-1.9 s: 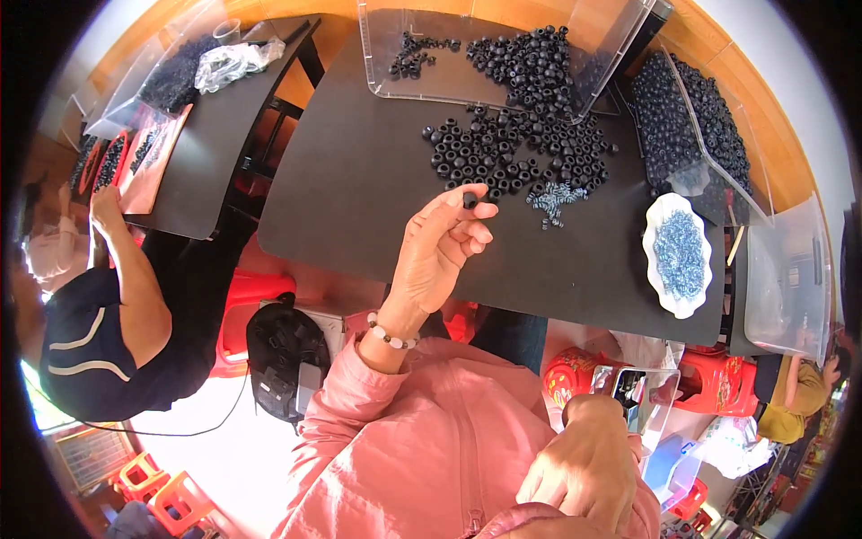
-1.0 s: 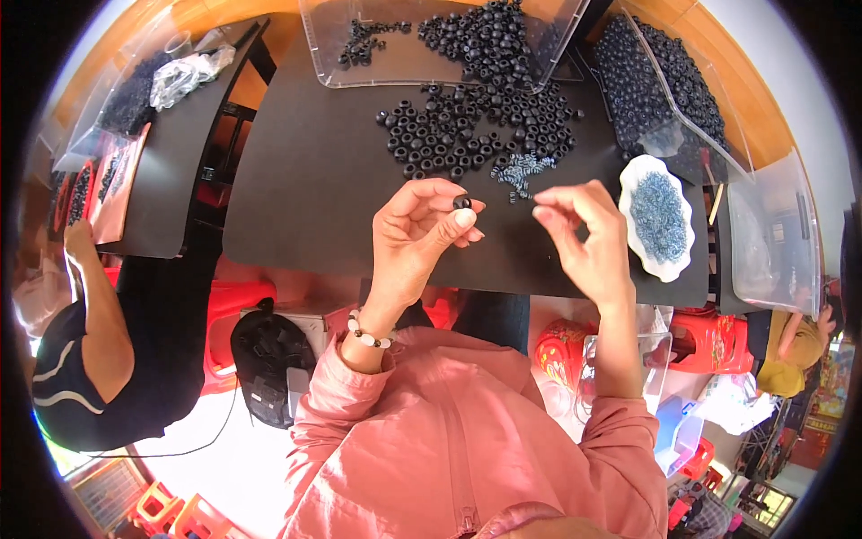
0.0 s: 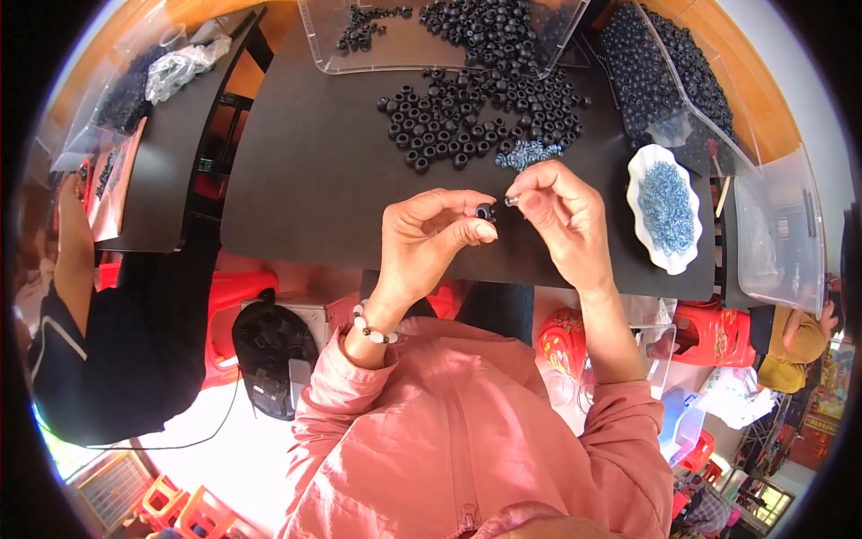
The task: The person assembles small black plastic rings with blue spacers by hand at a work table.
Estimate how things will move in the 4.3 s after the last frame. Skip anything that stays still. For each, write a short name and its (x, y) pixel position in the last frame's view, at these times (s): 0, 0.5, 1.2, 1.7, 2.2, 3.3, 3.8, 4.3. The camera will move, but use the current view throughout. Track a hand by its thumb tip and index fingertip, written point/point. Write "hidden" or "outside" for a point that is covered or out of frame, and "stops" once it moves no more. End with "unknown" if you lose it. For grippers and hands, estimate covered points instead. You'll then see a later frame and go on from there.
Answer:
black plastic ring body: (485, 212) (485, 215) (484, 213) (487, 216) (489, 217) (495, 222) (496, 229) (499, 233)
small blue metal spring: (510, 201) (489, 215) hidden hidden hidden hidden hidden hidden
left hand: (491, 229)/(489, 201) (485, 226)/(490, 204) (489, 225)/(489, 208) (491, 228)/(491, 211) (495, 233)/(495, 214) (496, 236)/(494, 212) (503, 244)/(499, 216) (495, 242)/(500, 222)
right hand: (519, 199)/(515, 198) (499, 213)/(499, 205) (595, 126)/(594, 121) (537, 107)/(535, 105) (519, 108)/(517, 101) (524, 212)/(522, 219) (514, 222)/(519, 231) (514, 237)/(521, 233)

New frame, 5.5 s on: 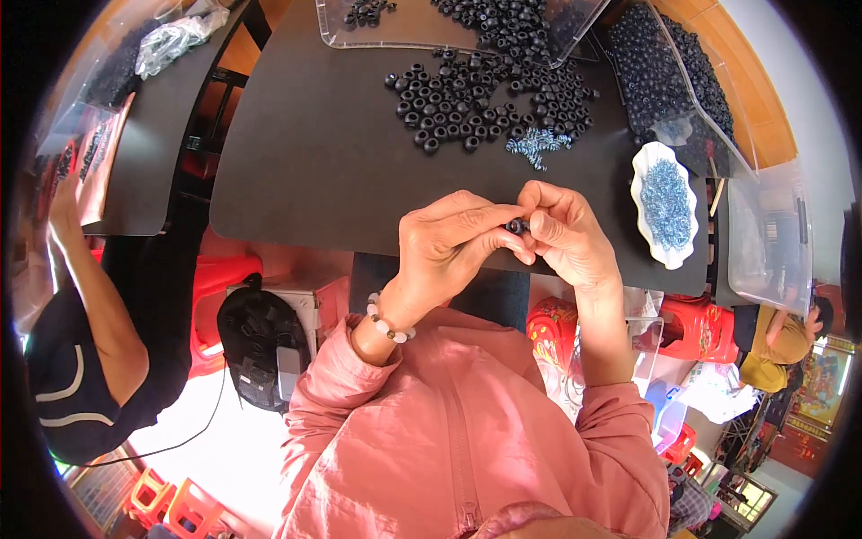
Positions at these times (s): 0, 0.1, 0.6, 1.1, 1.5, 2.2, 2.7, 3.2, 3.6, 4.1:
black plastic ring body: (515, 226) (515, 227) (515, 222) (514, 222) (513, 224) (514, 233) (514, 234) (524, 251) (532, 271) (521, 256)
small black plastic plunger: (525, 225) (525, 225) hidden hidden hidden hidden hidden (534, 250) (542, 269) hidden
left hand: (506, 232)/(516, 208) (507, 234)/(517, 210) (507, 229)/(514, 206) (504, 230)/(517, 210) (510, 232)/(514, 208) (515, 244)/(515, 220) (515, 243)/(514, 217) (515, 261)/(527, 231) (523, 276)/(543, 253) (516, 267)/(526, 238)
right hand: (534, 215)/(527, 224) (536, 213)/(525, 226) (531, 215)/(531, 224) (535, 214)/(526, 224) (532, 224)/(529, 226) (535, 224)/(530, 234) (536, 224)/(521, 231) (558, 240)/(507, 246) (569, 262)/(508, 264) (547, 242)/(503, 249)

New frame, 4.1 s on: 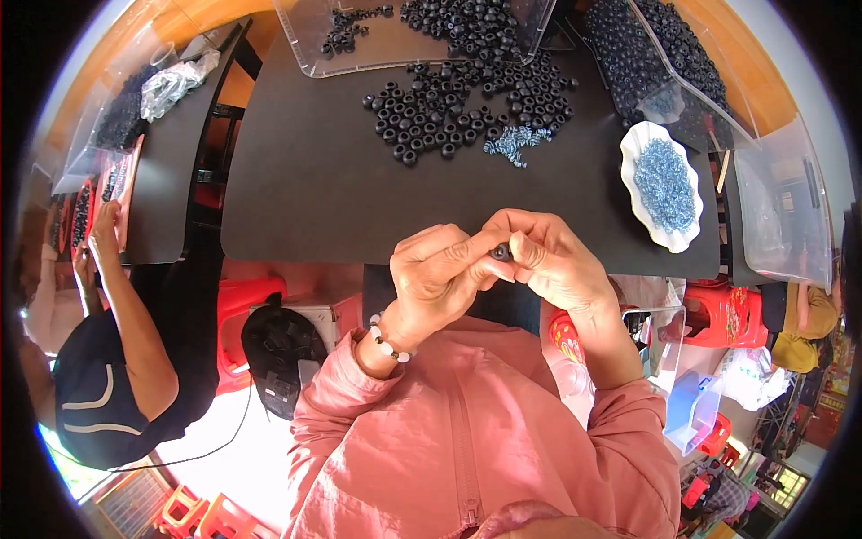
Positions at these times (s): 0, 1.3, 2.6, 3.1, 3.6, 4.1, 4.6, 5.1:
black plastic ring body: (572, 84) (572, 84) hidden (492, 170) (471, 194) (457, 188) stops
left hand: (502, 264)/(505, 234) (484, 213)/(483, 194) (476, 203)/(475, 207) (476, 196)/(467, 160) (472, 209)/(472, 180) (462, 203)/(461, 177) (459, 194)/(462, 173) (467, 198)/(465, 175)
right hand: (522, 235)/(484, 247) (590, 113)/(585, 113) (582, 97)/(584, 92) (503, 166)/(491, 161) (488, 194)/(485, 189) (512, 161)/(513, 158) (500, 155)/(497, 142) (489, 141)/(492, 138)

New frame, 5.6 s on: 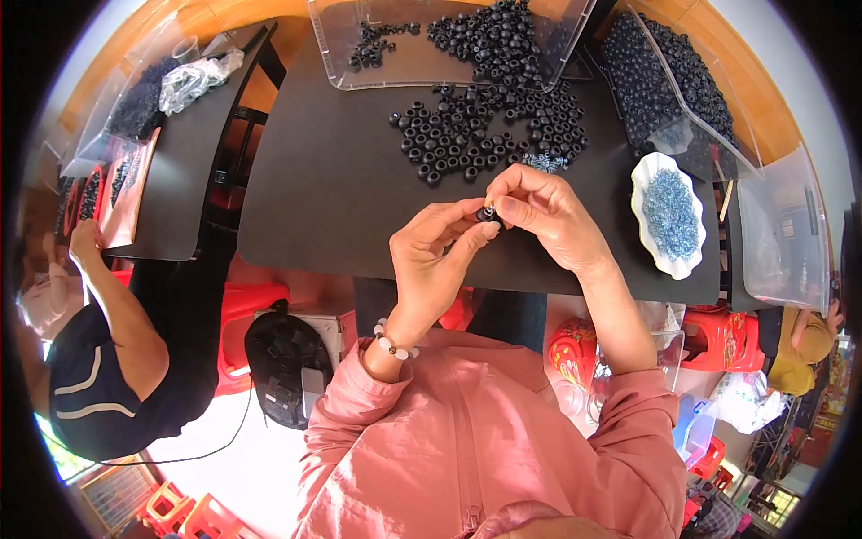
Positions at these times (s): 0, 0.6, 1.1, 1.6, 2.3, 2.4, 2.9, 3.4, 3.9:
black plastic ring body: (486, 214) (477, 209) (485, 211) (494, 228) (496, 238) (498, 238) (495, 245) (494, 252) (494, 261)
small blue metal spring: (490, 205) (504, 199) (513, 205) (518, 216) (508, 233) (505, 236) (501, 244) (498, 250) hidden
left hand: (486, 230)/(482, 202) (478, 220)/(477, 196) (456, 213)/(490, 208) (486, 238)/(493, 208) (468, 231)/(494, 235) (469, 231)/(492, 235) (482, 244)/(491, 242) (482, 248)/(493, 251) (479, 252)/(499, 256)
right hand: (501, 202)/(494, 206) (513, 193)/(503, 197) (528, 199)/(517, 197) (531, 212)/(520, 203) (521, 229)/(513, 221) (519, 231)/(512, 224) (512, 238)/(505, 237) (509, 246)/(501, 242) (501, 267)/(503, 248)

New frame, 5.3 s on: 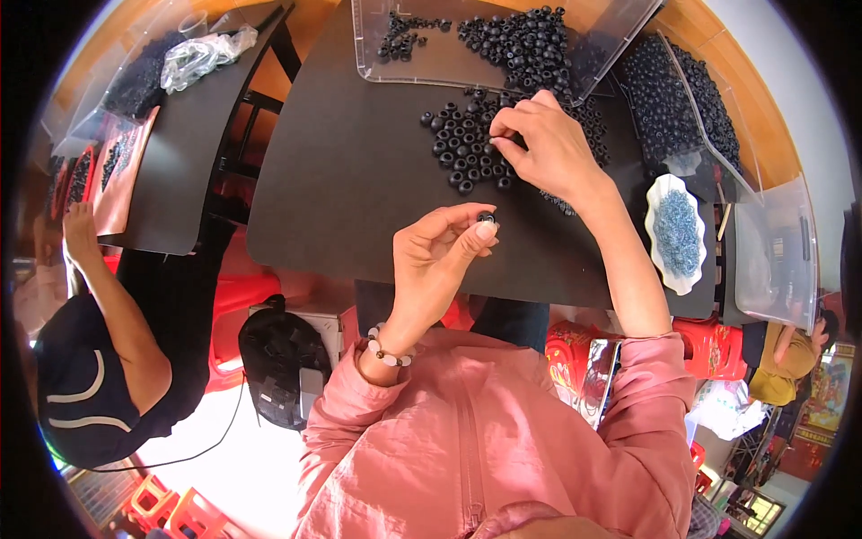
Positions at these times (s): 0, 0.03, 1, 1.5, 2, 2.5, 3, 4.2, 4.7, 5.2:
black plastic ring body: (486, 218) (485, 218) (516, 236) (515, 237) (515, 238) (516, 240) (522, 245) (528, 261) stops
small black plastic plunger: hidden hidden (554, 218) (546, 220) (545, 221) (554, 221) (554, 240) (540, 254) (536, 261) (535, 262)
left hand: (490, 229)/(490, 209) (489, 228)/(490, 208) (519, 248)/(517, 224) (519, 250)/(517, 226) (518, 252)/(517, 228) (521, 254)/(518, 230) (525, 262)/(523, 237) (525, 269)/(527, 250) (519, 265)/(521, 244) (524, 270)/(520, 253)
right hand: (506, 141)/(506, 136) (508, 140)/(508, 134) (563, 216)/(549, 209) (555, 218)/(541, 212) (552, 218)/(543, 207) (559, 223)/(554, 214) (564, 236)/(551, 228) (556, 245)/(547, 255) (554, 249)/(542, 263) (550, 250)/(539, 262)

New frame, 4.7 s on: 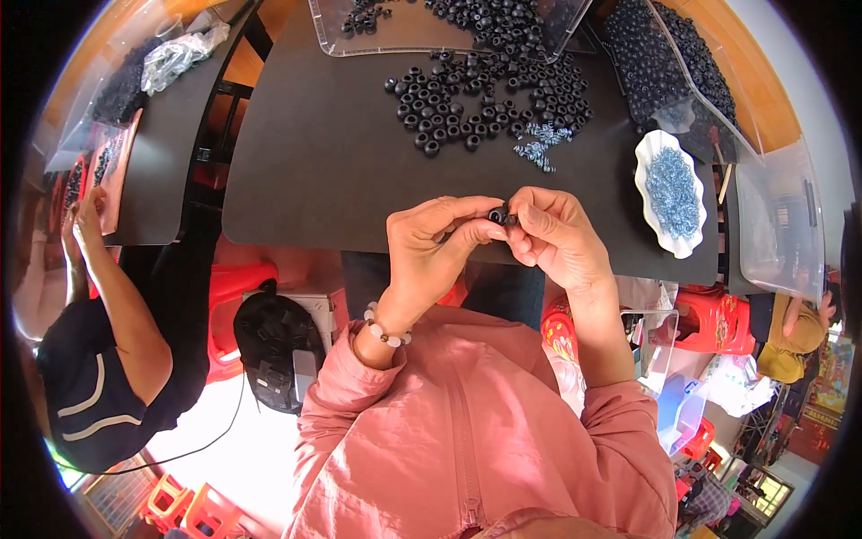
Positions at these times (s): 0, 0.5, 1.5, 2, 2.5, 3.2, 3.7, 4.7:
black plastic ring body: (497, 216) (499, 220) (517, 263) (518, 265) (507, 240) hidden hidden hidden
small black plastic plunger: (510, 218) (510, 220) (527, 261) (522, 249) (517, 238) hidden hidden hidden
left hand: (494, 225)/(494, 202) (500, 230)/(494, 211) (507, 278)/(519, 247) (499, 275)/(521, 248) (500, 250)/(503, 224) (498, 213)/(495, 208) (498, 211)/(493, 216) (481, 171)/(484, 160)
right hand: (529, 204)/(519, 220) (524, 206)/(516, 220) (546, 246)/(499, 261) (539, 249)/(493, 260) (547, 214)/(499, 232) (703, 55)/(697, 45) (545, 116)/(547, 108) (500, 181)/(495, 161)

